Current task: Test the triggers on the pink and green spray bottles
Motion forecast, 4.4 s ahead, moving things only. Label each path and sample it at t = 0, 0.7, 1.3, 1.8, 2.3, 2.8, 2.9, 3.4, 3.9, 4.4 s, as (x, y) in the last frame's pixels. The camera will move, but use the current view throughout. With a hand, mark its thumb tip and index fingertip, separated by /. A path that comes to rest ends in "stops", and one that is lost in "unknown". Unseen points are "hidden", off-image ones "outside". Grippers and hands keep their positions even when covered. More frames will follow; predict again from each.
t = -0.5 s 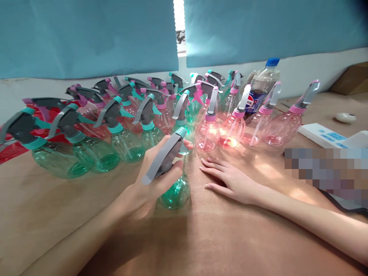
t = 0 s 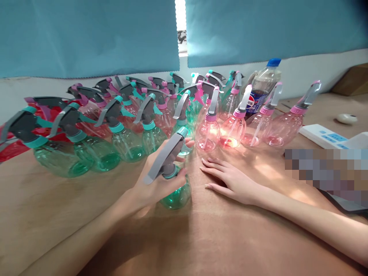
green spray bottle: (174, 176) (173, 177) (173, 178) (173, 178) (174, 178) (175, 176) (176, 177) (176, 180) (172, 187) (37, 235)
left hand: (185, 167)/(189, 140) (184, 168)/(193, 144) (182, 170)/(192, 148) (182, 170)/(188, 159) (184, 170)/(193, 154) (187, 168)/(195, 143) (188, 169)/(195, 142) (198, 183)/(190, 132) (186, 208)/(179, 176) (42, 254)/(47, 208)
right hand: (208, 188)/(199, 169) (208, 188)/(200, 169) (208, 188)/(199, 169) (208, 188)/(198, 169) (208, 188)/(199, 169) (208, 187)/(200, 169) (207, 188)/(200, 169) (208, 187)/(200, 170) (202, 182)/(198, 171) (107, 190)/(112, 180)

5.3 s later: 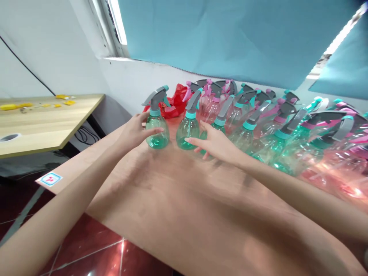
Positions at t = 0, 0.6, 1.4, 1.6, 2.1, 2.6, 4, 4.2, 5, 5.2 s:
green spray bottle: (156, 125) (164, 121) (164, 122) (165, 115) stops
green spray bottle: (189, 127) (188, 126) (188, 127) (187, 128) (203, 166) (284, 196) (336, 190) (335, 188) (339, 188) (339, 187)
left hand: (164, 129)/(158, 117) (172, 124)/(167, 113) (172, 126)/(166, 112) (168, 127)/(157, 109) (213, 167)/(199, 139) (337, 185)/(325, 163) (364, 178)/outside (365, 177)/outside (367, 179)/outside outside
right hand: (186, 139)/(196, 119) (181, 126)/(188, 117) (181, 132)/(189, 120) (179, 134)/(187, 122) (202, 180)/(206, 160) (277, 215)/(282, 194) (325, 230)/(305, 190) (326, 229)/(305, 190) (326, 225)/(306, 191) (327, 223)/(306, 190)

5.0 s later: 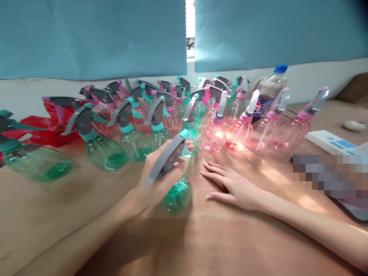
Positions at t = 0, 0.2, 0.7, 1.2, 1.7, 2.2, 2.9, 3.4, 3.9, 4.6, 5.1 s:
left hand: (185, 165)/(193, 147) (186, 167)/(192, 147) (185, 166)/(194, 145) (183, 164)/(190, 156) (183, 167)/(185, 160) (184, 165)/(192, 143) (185, 164)/(192, 145) (184, 164)/(191, 145) (185, 165)/(191, 147) (183, 168)/(188, 163) unknown

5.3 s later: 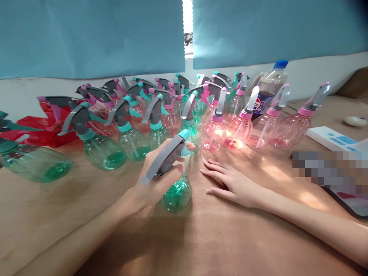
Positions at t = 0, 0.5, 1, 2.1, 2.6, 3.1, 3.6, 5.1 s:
left hand: (183, 169)/(192, 149) (183, 166)/(192, 145) (185, 167)/(193, 144) (183, 168)/(187, 161) (183, 166)/(188, 155) (180, 166)/(186, 150) (181, 165)/(188, 148) (184, 167)/(187, 161)

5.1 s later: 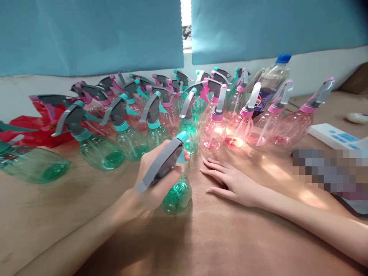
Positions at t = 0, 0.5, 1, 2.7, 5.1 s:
green spray bottle: (174, 181) (175, 179) (174, 178) (100, 206) (58, 152)
green spray bottle: (94, 143) (94, 143) (94, 143) (94, 143) (119, 185)
left hand: (183, 169)/(186, 162) (182, 163)/(191, 150) (182, 162)/(189, 143) (103, 203)/(99, 187) unknown
right hand: (209, 193)/(200, 170) (209, 193)/(200, 170) (209, 193)/(199, 170) (157, 173)/(154, 166) (101, 205)/(116, 178)

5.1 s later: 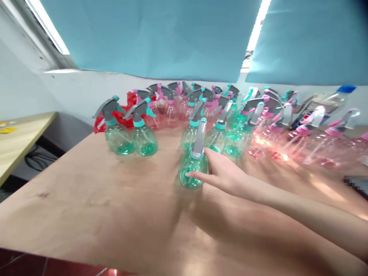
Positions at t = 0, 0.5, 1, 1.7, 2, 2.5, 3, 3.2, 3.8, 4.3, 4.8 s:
green spray bottle: (194, 163) (230, 165) (268, 162) (290, 161) (291, 160) (286, 157) (291, 154) (288, 153) (287, 153) stops
right hand: (189, 172)/(193, 156) (222, 176)/(225, 164) (253, 175)/(256, 165) (251, 183)/(254, 155) (262, 190)/(253, 162) (265, 198)/(252, 168) (266, 196)/(253, 168) (266, 196)/(253, 168) (266, 191)/(253, 168) stops

